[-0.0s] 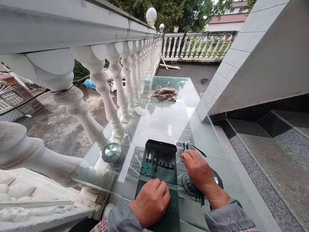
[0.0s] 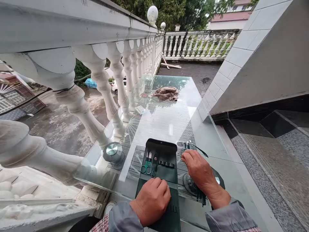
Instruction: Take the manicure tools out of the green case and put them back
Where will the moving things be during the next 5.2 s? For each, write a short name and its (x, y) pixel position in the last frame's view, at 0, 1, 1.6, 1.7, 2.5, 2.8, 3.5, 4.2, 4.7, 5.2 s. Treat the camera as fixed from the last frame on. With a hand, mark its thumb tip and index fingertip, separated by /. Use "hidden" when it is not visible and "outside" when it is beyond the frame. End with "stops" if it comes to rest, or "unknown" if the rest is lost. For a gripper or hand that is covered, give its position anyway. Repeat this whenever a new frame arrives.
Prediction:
green manicure case: (160, 180) (157, 179) (157, 178) (157, 178) (158, 180) (155, 182) (155, 180) (151, 181) stops
green-handled curved scissors: (187, 147) (187, 154) stops
large dark nail clipper: (155, 166) (151, 170) (153, 168) (153, 168) (154, 168) (180, 147) (181, 154) (182, 162) stops
green-handled small scissors: (146, 166) (146, 166) (146, 166) (146, 166) (146, 166) (146, 166) (146, 166) (141, 161) hidden hidden
left hand: (169, 195)/(166, 195) (169, 200)/(167, 200) (168, 200)/(167, 197) (168, 200)/(167, 197) (168, 202)/(168, 198) (167, 198)/(166, 195) (164, 197)/(166, 192) (146, 178)/(145, 179) stops
right hand: (183, 157)/(183, 162) (156, 162)/(151, 160) (163, 161)/(153, 160) (163, 161)/(154, 160) (160, 160)/(155, 158) (188, 146)/(187, 143) (181, 151)/(178, 150) (159, 183)/(150, 181) (156, 182)/(150, 182) (155, 180)/(149, 179)

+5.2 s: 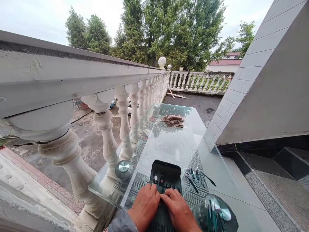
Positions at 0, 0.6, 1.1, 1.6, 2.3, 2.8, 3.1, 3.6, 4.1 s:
green manicure case: (163, 198) (163, 199) (163, 201) (163, 201) (163, 201) (163, 201) (166, 202) (166, 202) (167, 205)
green-handled small scissors: hidden hidden hidden hidden hidden (154, 185) (161, 195) (187, 185) (187, 184)
left hand: (156, 198)/(155, 201) (154, 199)/(155, 202) (156, 201)/(154, 197) (152, 201)/(153, 197) (148, 197)/(152, 196) (147, 197)/(153, 193) (157, 198)/(163, 191) (166, 202)/(168, 192) (155, 190)/(155, 191)
right hand: (166, 200)/(160, 199) (168, 200)/(160, 198) (167, 201)/(160, 199) (167, 201)/(160, 199) (167, 201)/(160, 198) (167, 201)/(160, 199) (161, 208)/(159, 206) (188, 188)/(185, 187) (191, 185)/(190, 182)

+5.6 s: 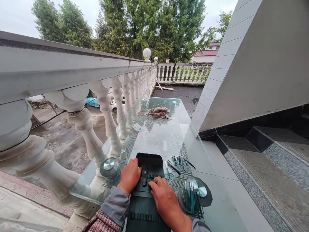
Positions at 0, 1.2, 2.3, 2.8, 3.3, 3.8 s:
green manicure case: (146, 194) (147, 194) (147, 194) (148, 195) (152, 199) (152, 196)
small nail clipper: hidden hidden hidden (137, 159) (154, 178) (170, 169)
left hand: (139, 168)/(137, 165) (138, 166)/(138, 164) (139, 166)/(140, 164) (139, 158)/(138, 155) (155, 174)/(151, 172) (154, 188)/(155, 189)
right hand: (154, 189)/(149, 188) (154, 189)/(149, 187) (154, 189)/(149, 187) (154, 190)/(149, 185) (156, 184)/(151, 181) (172, 173)/(170, 171)

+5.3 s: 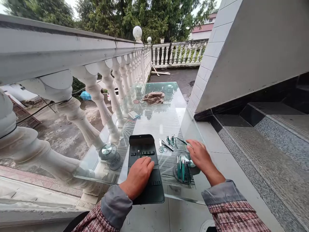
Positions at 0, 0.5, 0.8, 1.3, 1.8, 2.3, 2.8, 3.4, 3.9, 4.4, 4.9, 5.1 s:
slim dark green manicure tool: hidden hidden hidden hidden (181, 167) (185, 162) (152, 174) (141, 176) (141, 179) (142, 185) stops
left hand: (150, 167)/(153, 166) (156, 173)/(158, 173) (158, 185)/(162, 187) (144, 177)/(146, 178) (131, 177)/(130, 178) (133, 178)/(132, 176) (133, 179)/(137, 177) (136, 181)/(136, 180) (136, 177)/(136, 179) (136, 175)/(134, 178) (136, 176)/(136, 170) (136, 176)/(136, 171)
right hand: (189, 146)/(185, 142) (191, 150)/(187, 144) (203, 164)/(199, 156) (185, 162)/(187, 167) (179, 159)/(185, 166) (185, 157)/(187, 163) (154, 167)/(155, 167) (141, 165)/(140, 163) (138, 166)/(138, 169) (138, 168)/(140, 175) (138, 172)/(137, 175) (139, 172)/(137, 173)

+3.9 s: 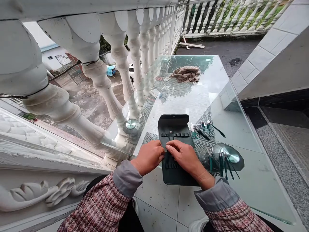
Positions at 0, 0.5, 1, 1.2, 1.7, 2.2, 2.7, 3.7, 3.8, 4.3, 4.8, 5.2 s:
slim dark green manicure tool: (168, 159) (167, 164) (168, 166) (168, 166) (168, 167) (167, 163) stops
green-handled silver nail file: hidden hidden hidden hidden hidden hidden hidden (208, 152) (213, 154) (215, 148) (196, 174) (185, 186)
left hand: (162, 155)/(161, 157) (162, 153)/(159, 156) (162, 154)/(162, 149) (162, 154)/(163, 149) (161, 153)/(162, 149) (161, 153)/(162, 150) (161, 150)/(162, 149) (166, 148)/(164, 148) stops
right hand: (168, 145)/(166, 148) (166, 147)/(167, 154) (167, 152)/(164, 153) (168, 152)/(164, 152) (168, 153)/(164, 156) (169, 151)/(163, 152) (216, 141)/(213, 140) (214, 157)/(217, 164) (214, 157)/(218, 163) (220, 154)/(224, 160) (204, 186)/(199, 182) (193, 201)/(185, 194)

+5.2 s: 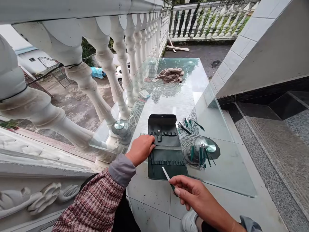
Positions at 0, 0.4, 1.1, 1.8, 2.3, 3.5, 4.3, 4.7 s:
green-handled silver nail file: (168, 178) (161, 175) (159, 174) (156, 165) (156, 163) stops
right hand: (174, 190)/(169, 185) (164, 186)/(160, 181) (165, 187)/(157, 178) (160, 179)/(158, 172) (161, 176)/(160, 170) (161, 175)/(160, 168) stops

